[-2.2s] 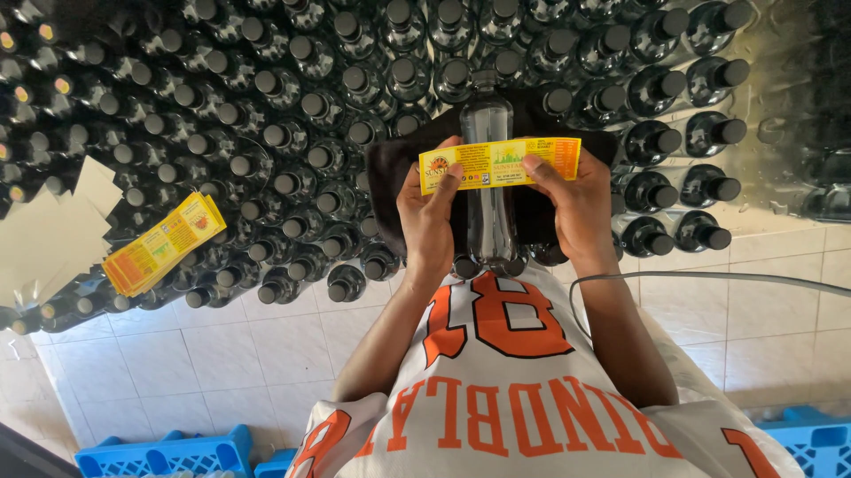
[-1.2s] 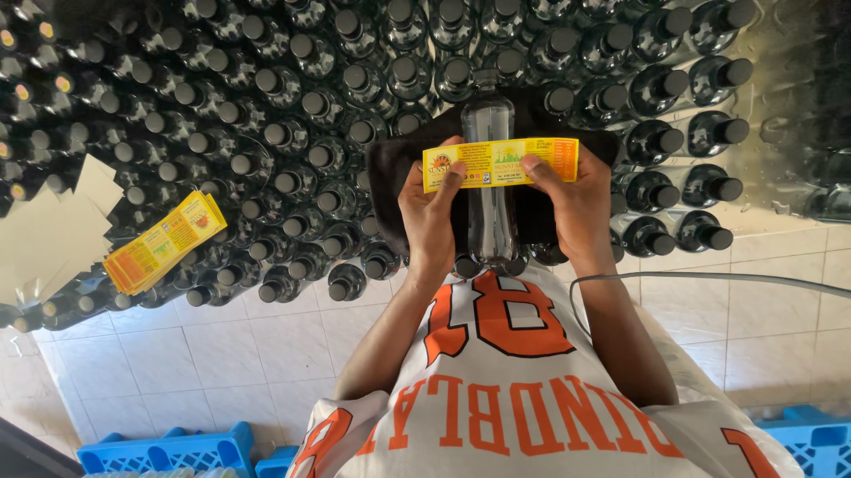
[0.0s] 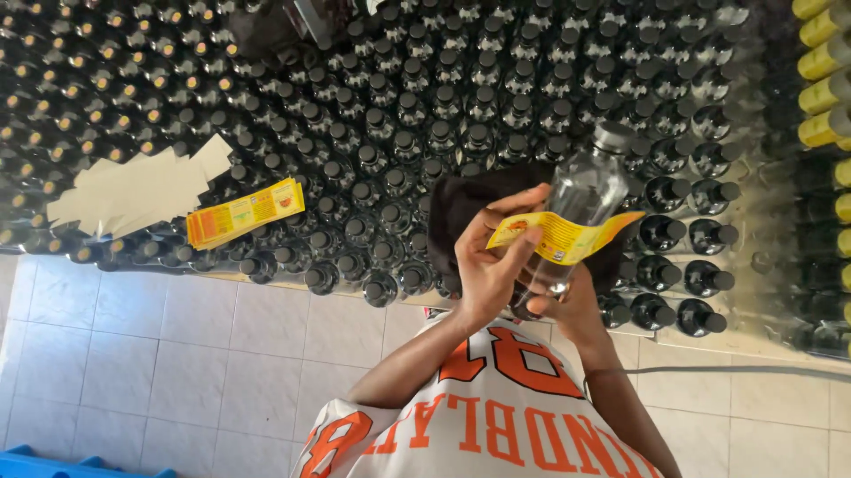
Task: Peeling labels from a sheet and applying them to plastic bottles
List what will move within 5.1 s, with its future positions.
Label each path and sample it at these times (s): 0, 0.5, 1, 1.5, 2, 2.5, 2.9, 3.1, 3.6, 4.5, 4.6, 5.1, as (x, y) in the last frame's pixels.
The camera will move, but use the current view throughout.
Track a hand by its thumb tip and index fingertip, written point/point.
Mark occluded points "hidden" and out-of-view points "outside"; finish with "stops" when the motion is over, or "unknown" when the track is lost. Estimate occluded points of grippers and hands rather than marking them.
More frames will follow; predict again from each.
clear plastic bottle with black cap: (576, 212) (607, 214) (576, 230) (569, 228) (568, 237) (567, 238) (560, 241) (556, 242) (549, 245) (534, 243) (531, 246) (542, 245)
yellow printed label: (565, 238) (592, 244) (576, 264) (572, 268) (570, 277) (571, 278) (565, 279) (563, 280) (559, 284) (544, 268) stops
left hand: (542, 232)/(520, 237) (533, 255)/(515, 237) (532, 246)/(534, 221) (546, 266)/(538, 217) (537, 261)/(545, 213) (545, 257)/(557, 215) (545, 262)/(550, 202) (546, 267)/(541, 197) (539, 271)/(520, 187) (561, 286)/(507, 172) (556, 282)/(512, 173) (571, 287)/(538, 199)
right hand: (519, 309)/(529, 239) (543, 268)/(564, 243) (524, 266)/(568, 241) (532, 268)/(583, 244) (526, 281)/(579, 253) (523, 284)/(573, 255) (517, 284)/(568, 254) (513, 286)/(565, 253) (499, 299)/(552, 258) (486, 319)/(521, 285) (500, 331)/(523, 286) (512, 317)/(532, 285)

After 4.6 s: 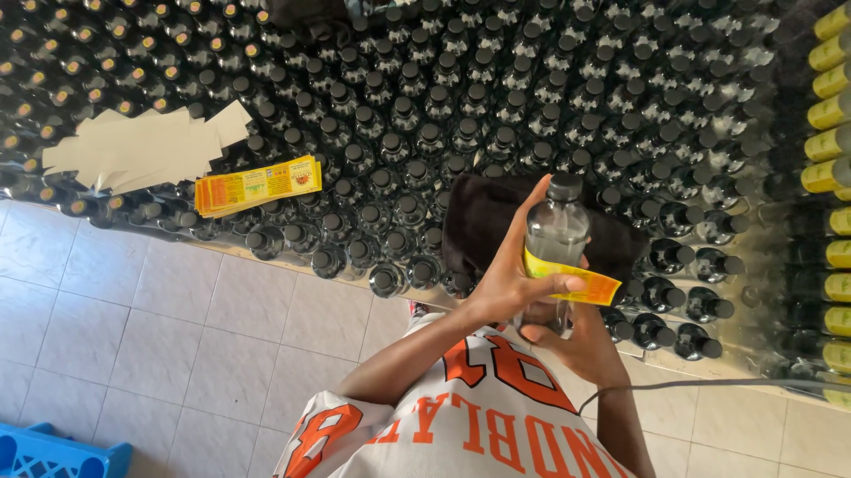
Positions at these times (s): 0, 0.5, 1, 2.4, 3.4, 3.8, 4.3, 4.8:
yellow printed label: (562, 276) (564, 273) (562, 279) (573, 275) (571, 258) (563, 264) (572, 260) (573, 267)
left hand: (584, 290)/(546, 178) (595, 296)/(567, 206) (600, 314)/(572, 238) (625, 296)/(604, 257) (616, 266)/(587, 215) (556, 229)/(538, 191) (590, 294)/(577, 231) (604, 310)/(583, 238)
right hand: (509, 334)/(534, 291) (522, 321)/(544, 291) (519, 319)/(546, 299) (574, 299)/(621, 270) (591, 286)/(622, 268) (567, 299)/(607, 268) (568, 288)/(622, 266) (566, 298)/(626, 262)

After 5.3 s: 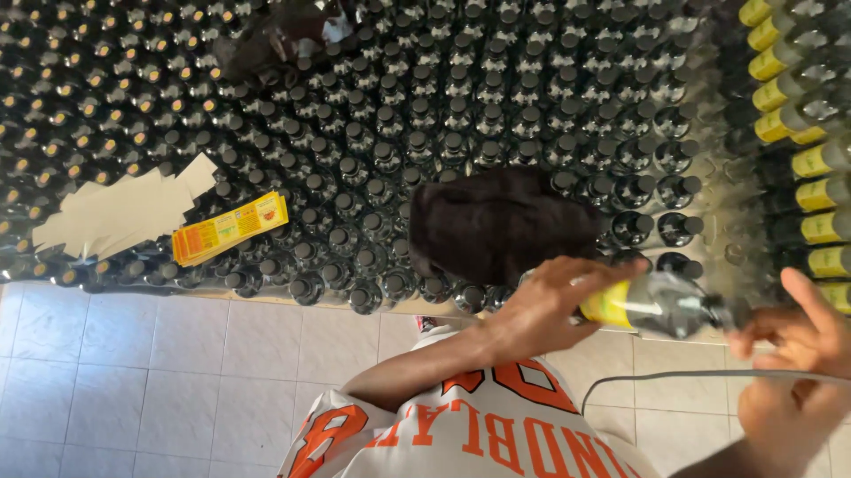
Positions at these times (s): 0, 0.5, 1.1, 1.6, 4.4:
clear plastic bottle with black cap: (645, 305) (786, 344) outside (821, 155) (823, 147)
yellow printed label: (608, 304) (742, 331) outside (798, 161) (803, 153)
left hand: (599, 321)/(631, 264) (709, 340)/(764, 296) (574, 256)/(583, 247) (560, 231)/(564, 227) (528, 151)/(566, 75)
right hand: (746, 333)/(785, 275) outside outside (828, 137)/(845, 133) (556, 336)/(554, 232)

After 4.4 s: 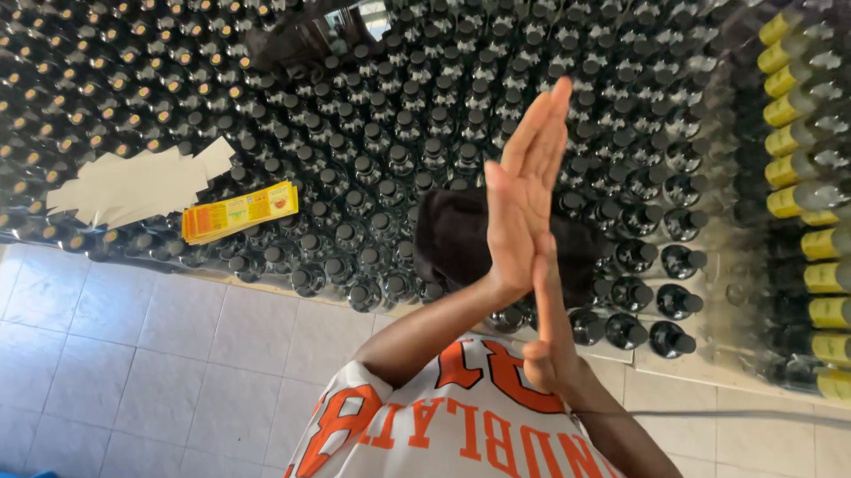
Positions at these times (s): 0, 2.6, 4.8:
left hand: (527, 163)/(570, 96) (511, 184)/(573, 127) (423, 227)/(401, 201)
right hand: (538, 347)/(548, 247) (512, 326)/(552, 233) unknown

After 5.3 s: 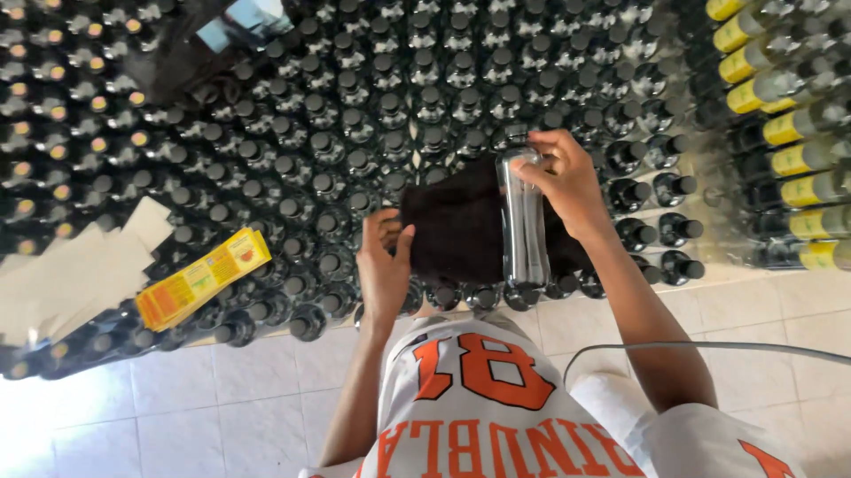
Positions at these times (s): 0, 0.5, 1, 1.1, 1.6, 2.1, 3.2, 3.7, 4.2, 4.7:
clear plastic bottle with black cap: (523, 216) (510, 222) (501, 231) (500, 231) (509, 223) stops
black cloth: (479, 228) (482, 233) (514, 233) (517, 232) (495, 227) (487, 230) (498, 236) stops
yellow printed label: hidden hidden hidden hidden hidden hidden (198, 285) (198, 285) (195, 286) (304, 240)
left hand: (409, 229)/(394, 215) (434, 228)/(428, 216) (473, 212)/(472, 204) (482, 207)/(475, 183) (498, 207)/(481, 186) (506, 215)/(475, 197) (360, 236)/(352, 222) (252, 261)/(236, 253) (249, 275)/(242, 260) (311, 257)/(301, 249)
right hand: (514, 165)/(531, 136) (496, 175)/(517, 148) (558, 194)/(563, 180) (560, 193)/(570, 183) (508, 246)/(505, 230) (517, 180)/(516, 169) (607, 206)/(603, 197) (624, 196)/(621, 189) (625, 198)/(618, 190) (587, 215)/(589, 202)

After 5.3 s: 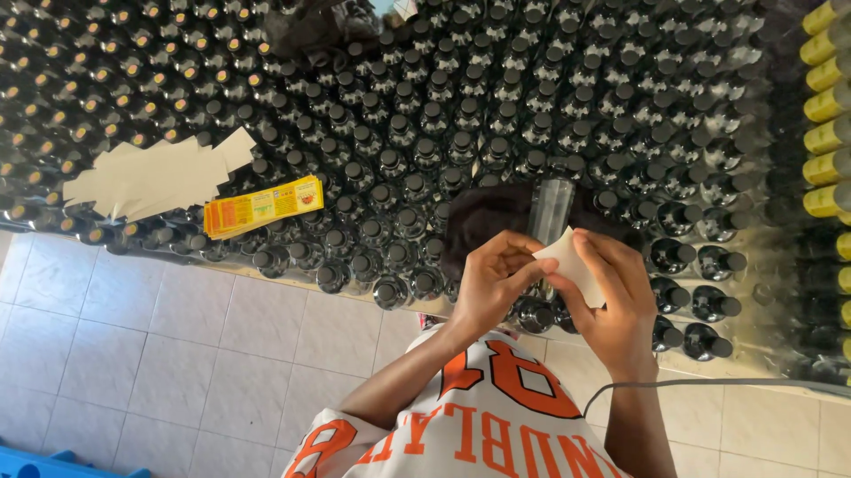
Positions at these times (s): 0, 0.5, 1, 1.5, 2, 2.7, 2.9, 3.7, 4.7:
yellow printed label: (572, 266) (570, 275) (576, 277) (586, 281) (567, 255) (584, 285) (599, 274) (545, 285) (638, 257)
white label backing paper: hidden hidden hidden hidden (565, 254) (576, 281) (597, 264) (534, 260) (135, 179)
left hand: (553, 266)/(545, 250) (550, 262)/(551, 252) (569, 280)/(571, 273) (570, 285)/(570, 272) (532, 242)/(531, 241) (573, 275)/(576, 248) (572, 293)/(581, 274) (515, 234)/(532, 246) (71, 193)/(61, 178)
right hand: (551, 271)/(580, 237) (546, 271)/(563, 255) (572, 277)/(579, 265) (590, 264)/(592, 262) (610, 277)/(611, 283) (615, 294)/(616, 293) (640, 292)/(647, 284) (566, 285)/(563, 276) (704, 283)/(688, 260)

